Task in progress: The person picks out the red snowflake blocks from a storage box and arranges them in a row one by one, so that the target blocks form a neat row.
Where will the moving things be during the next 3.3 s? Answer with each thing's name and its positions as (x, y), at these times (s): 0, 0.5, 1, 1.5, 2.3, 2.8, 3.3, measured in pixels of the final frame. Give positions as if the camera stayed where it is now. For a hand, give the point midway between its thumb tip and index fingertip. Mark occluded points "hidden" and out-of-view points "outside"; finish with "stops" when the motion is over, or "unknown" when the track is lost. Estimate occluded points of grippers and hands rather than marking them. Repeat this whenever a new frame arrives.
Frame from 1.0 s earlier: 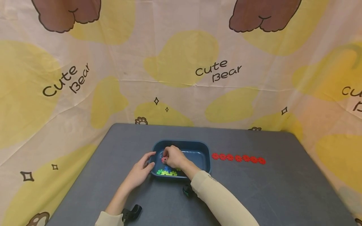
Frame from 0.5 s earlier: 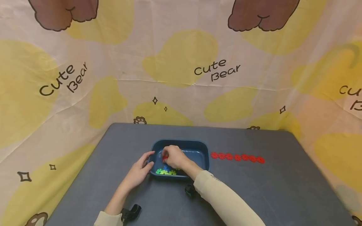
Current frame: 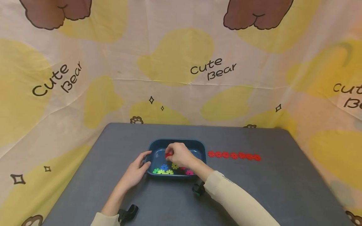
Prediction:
red snowflake block: (169, 155) (181, 149) (205, 147) (235, 147) (262, 153) (265, 157) (266, 158)
right hand: (164, 158) (177, 151) (202, 148) (231, 148) (258, 153) (262, 156) (261, 156)

